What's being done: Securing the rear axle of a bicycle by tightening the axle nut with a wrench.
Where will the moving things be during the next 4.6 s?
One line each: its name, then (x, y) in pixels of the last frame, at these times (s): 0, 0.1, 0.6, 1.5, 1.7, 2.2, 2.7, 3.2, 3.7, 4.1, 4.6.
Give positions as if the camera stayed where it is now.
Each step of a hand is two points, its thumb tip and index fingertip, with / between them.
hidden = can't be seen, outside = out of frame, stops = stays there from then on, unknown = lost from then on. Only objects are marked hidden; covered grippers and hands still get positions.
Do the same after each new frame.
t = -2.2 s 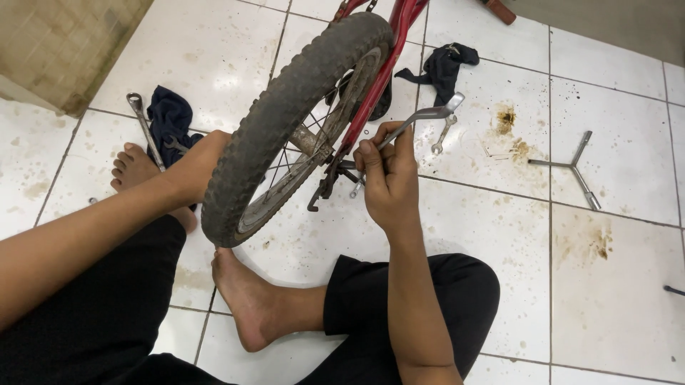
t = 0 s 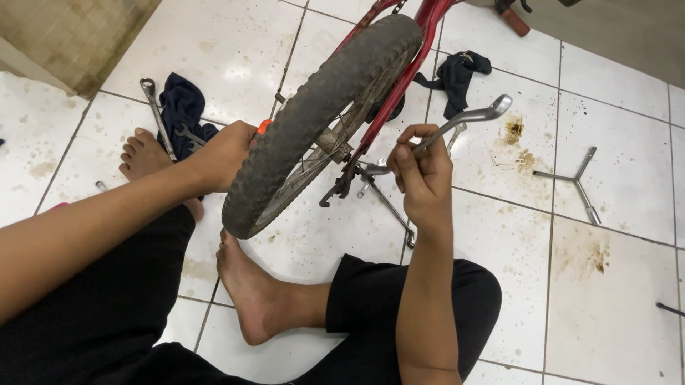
long silver offset ring wrench: (439, 133) (439, 145) (465, 144) (390, 172) (381, 173) (385, 172) (381, 209) (345, 208) (343, 204) (341, 201) (435, 186)
left hand: (272, 148)/(260, 169) (273, 150)/(259, 169) (273, 152)/(256, 170) (273, 151)/(253, 169) (275, 153)/(251, 169) (273, 153)/(253, 172) (275, 152)/(254, 173) (274, 155)/(248, 172) stops
right hand: (400, 146)/(400, 142) (401, 153)/(400, 151) (449, 143)/(445, 143) (357, 165)/(359, 179) (355, 165)/(359, 183) (356, 165)/(360, 185) (336, 207)/(352, 202) (333, 181)/(333, 200) (336, 180)/(339, 207) (340, 177)/(337, 207) (443, 175)/(407, 188)

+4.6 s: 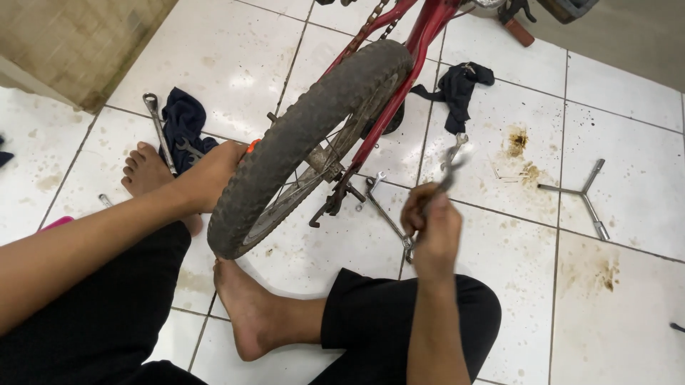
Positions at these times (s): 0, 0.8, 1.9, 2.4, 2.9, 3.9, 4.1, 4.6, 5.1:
long silver offset ring wrench: (432, 203) (414, 176) (424, 178) (419, 170) (417, 154) (422, 171) (414, 168) (416, 165) (417, 151)
left hand: (270, 167)/(240, 183) (273, 185)/(241, 182) (274, 177)/(240, 181) (273, 179)/(245, 181) stops
right hand: (440, 193)/(404, 204) (442, 161)/(439, 179) (451, 149)/(435, 176) (422, 157)/(426, 158) (421, 140)/(423, 142) (445, 151)/(437, 158) (429, 154)/(422, 158) (438, 152)/(431, 152) (435, 139)/(429, 135)

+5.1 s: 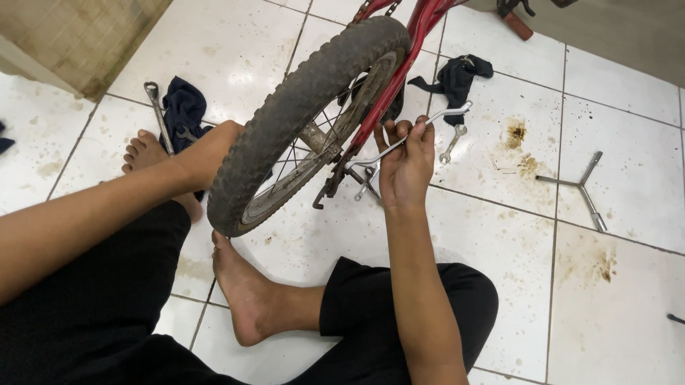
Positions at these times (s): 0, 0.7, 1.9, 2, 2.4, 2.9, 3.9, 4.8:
long silver offset ring wrench: (408, 137) (419, 144) (369, 190) (370, 189) (446, 171) (427, 170) (425, 178) (418, 143)
left hand: (272, 168)/(240, 171) (275, 169)/(243, 170) (269, 166)/(239, 168) (269, 165)/(240, 168) (269, 165)/(240, 169) (268, 162)/(239, 168) (266, 158)/(238, 168) (263, 153)/(236, 166)
right hand: (425, 126)/(419, 122) (430, 132)/(422, 134) (347, 167)/(350, 178) (351, 168)/(353, 180) (466, 150)/(454, 142) (465, 152)/(451, 141) (433, 162)/(453, 167) (424, 132)/(440, 128)

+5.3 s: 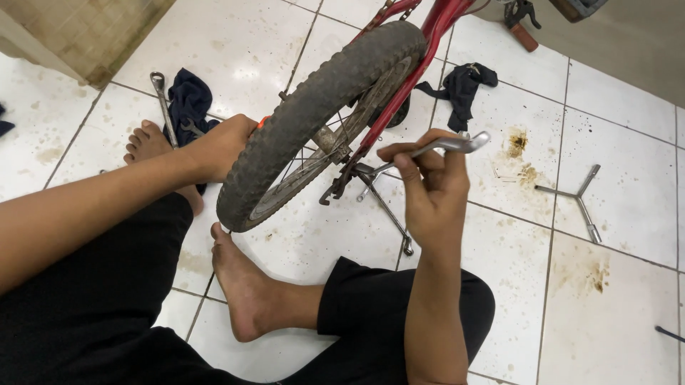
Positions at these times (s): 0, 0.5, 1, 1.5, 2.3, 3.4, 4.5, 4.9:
long silver offset ring wrench: (423, 151) (408, 159) (337, 219) (320, 233) (318, 228) (386, 160) (408, 161) (384, 178)
black hooked axle bracket: (335, 187) (335, 190) (342, 178) (364, 155) (365, 152) (339, 179) stops
right hand: (400, 153)/(417, 141) (392, 162)/(400, 147) (341, 212)/(315, 220) (309, 238)/(303, 236) (307, 243)/(307, 226) (394, 147)/(393, 150) (399, 163)/(397, 145) (363, 172)/(358, 160)

